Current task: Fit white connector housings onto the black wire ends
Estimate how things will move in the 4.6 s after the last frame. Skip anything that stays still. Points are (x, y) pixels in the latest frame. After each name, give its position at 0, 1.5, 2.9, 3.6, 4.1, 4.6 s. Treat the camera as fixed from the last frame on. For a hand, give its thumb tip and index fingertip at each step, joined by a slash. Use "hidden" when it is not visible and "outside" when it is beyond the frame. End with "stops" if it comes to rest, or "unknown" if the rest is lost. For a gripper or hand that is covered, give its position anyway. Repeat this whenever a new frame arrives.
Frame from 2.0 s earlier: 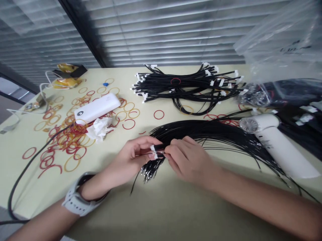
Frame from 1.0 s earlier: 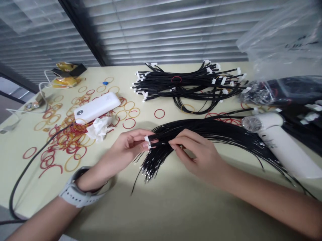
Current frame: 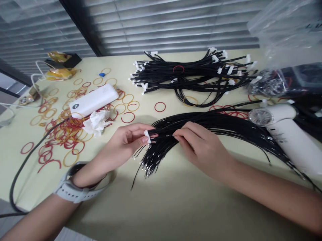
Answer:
white connector housing with black wires: (148, 137) (149, 138) (154, 144) (156, 148) (155, 145) (157, 147)
left hand: (153, 138)/(156, 131) (153, 139)/(158, 131) (159, 145)/(162, 138) (161, 148)/(165, 140) (160, 147)/(163, 137) (161, 147)/(166, 139)
right hand: (180, 137)/(175, 137) (180, 137)/(175, 138) (175, 144)/(169, 145) (171, 146)/(167, 152) (174, 144)/(167, 141) (174, 149)/(165, 142)

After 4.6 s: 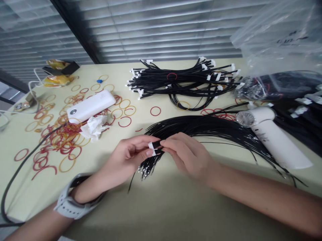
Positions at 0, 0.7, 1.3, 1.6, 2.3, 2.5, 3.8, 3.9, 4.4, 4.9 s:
white connector housing with black wires: (152, 149) (153, 149) (147, 141) (149, 144) (151, 147) (151, 147) (104, 115) (107, 116) (102, 112) (127, 131)
single black wire: hidden hidden hidden hidden hidden hidden hidden (179, 147) (195, 156) (179, 166)
left hand: (156, 149)/(161, 141) (157, 151)/(161, 142) (152, 142)/(155, 135) (154, 145)/(158, 137) (155, 148)/(159, 141) (155, 149)/(159, 142) (110, 118)/(109, 116) (113, 118)/(110, 121) (112, 116)/(106, 122) (133, 136)/(131, 138)
right hand: (168, 150)/(160, 144) (167, 153)/(163, 153) (176, 139)/(170, 142) (170, 146)/(159, 140) stops

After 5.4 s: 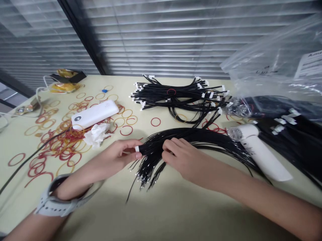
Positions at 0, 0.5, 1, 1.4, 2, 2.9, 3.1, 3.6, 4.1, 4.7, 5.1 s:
white connector housing with black wires: (138, 149) (139, 150) (140, 151) (141, 157) (142, 159) (143, 162) (143, 163) (143, 163) (144, 165) (147, 166) (148, 167)
single black wire: hidden hidden (161, 158) (160, 156) (159, 160) (158, 160) (159, 160) (159, 162) stops
left hand: (143, 154)/(147, 146) (141, 156)/(147, 147) (144, 156)/(148, 149) (144, 159)/(148, 150) (144, 160)/(147, 152) (145, 163)/(147, 154) (145, 164)/(147, 155) (145, 165)/(146, 156) (144, 166)/(147, 157) (150, 167)/(156, 166) (150, 167)/(155, 164)
right hand: (178, 157)/(171, 162) (164, 161)/(165, 163) (165, 156)/(164, 159) (165, 154)/(167, 161) (164, 158)/(165, 164) (163, 158)/(164, 164) (164, 158)/(165, 165) (163, 160)/(163, 166) (162, 161)/(162, 166) stops

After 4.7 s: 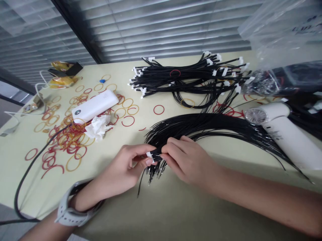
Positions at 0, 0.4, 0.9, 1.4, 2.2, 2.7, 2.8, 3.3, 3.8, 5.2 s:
white connector housing with black wires: (150, 157) (151, 158) (153, 158) (153, 157) (154, 159) (155, 158) (155, 157) (158, 160) (156, 156) (146, 145)
left hand: (154, 158)/(160, 157) (154, 158)/(159, 154) (156, 160)/(159, 163) (156, 158)/(162, 155) (154, 159)/(161, 161) (158, 158)/(164, 159) (158, 158)/(164, 156) (161, 160)/(164, 155) (160, 157)/(163, 149) (150, 147)/(154, 140)
right hand: (164, 153)/(166, 158) (165, 153)/(169, 158) (164, 155)/(168, 161) (166, 155)/(168, 158) (165, 155)/(167, 160) (164, 155)/(169, 157) (164, 154)/(170, 155) (163, 158)/(170, 159) (171, 151)/(172, 154) (172, 151)/(173, 156)

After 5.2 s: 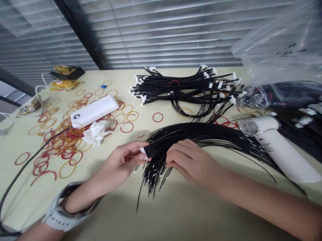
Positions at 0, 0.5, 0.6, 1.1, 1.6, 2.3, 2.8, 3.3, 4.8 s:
white connector housing with black wires: (144, 153) (150, 157) (150, 158) (149, 159) (150, 160) (150, 160) (151, 162) (148, 159) (146, 157)
single black wire: (166, 165) (163, 156) (164, 157) (165, 162) (164, 162) (163, 162) (159, 165) hidden hidden
left hand: (149, 154)/(152, 147) (154, 159)/(156, 151) (155, 159)/(157, 151) (154, 160)/(155, 151) (154, 161)/(156, 152) (155, 162)/(157, 155) (154, 165)/(159, 157) (152, 161)/(155, 154) (149, 159)/(153, 152)
right hand: (170, 160)/(171, 165) (169, 156)/(167, 161) (170, 157)/(169, 161) (172, 162)/(172, 168) (169, 162)/(170, 168) (167, 162)/(167, 166) (163, 163)/(165, 168) (170, 161)/(164, 162) (168, 161)/(158, 162)

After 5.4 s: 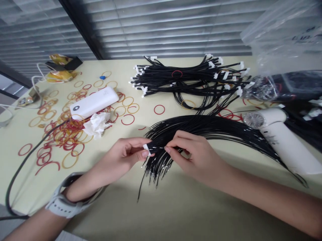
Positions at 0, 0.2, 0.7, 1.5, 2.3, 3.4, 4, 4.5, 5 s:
white connector housing with black wires: (147, 149) (147, 149) (148, 151) (150, 150) (152, 152) (152, 153) (152, 154) (148, 149) (142, 143)
left hand: (150, 152)/(153, 143) (150, 152)/(153, 143) (150, 154)/(154, 146) (153, 153)/(155, 144) (153, 154)/(160, 150) (155, 155)/(160, 150) (155, 157)/(161, 153) (152, 152)/(155, 146) (148, 146)/(149, 142)
right hand: (170, 148)/(167, 153) (170, 149)/(167, 153) (167, 151)/(166, 155) (168, 154)/(167, 158) (166, 153)/(167, 157) (169, 156)/(167, 160) (165, 156)/(164, 160) (167, 158)/(167, 159) (169, 151)/(167, 155)

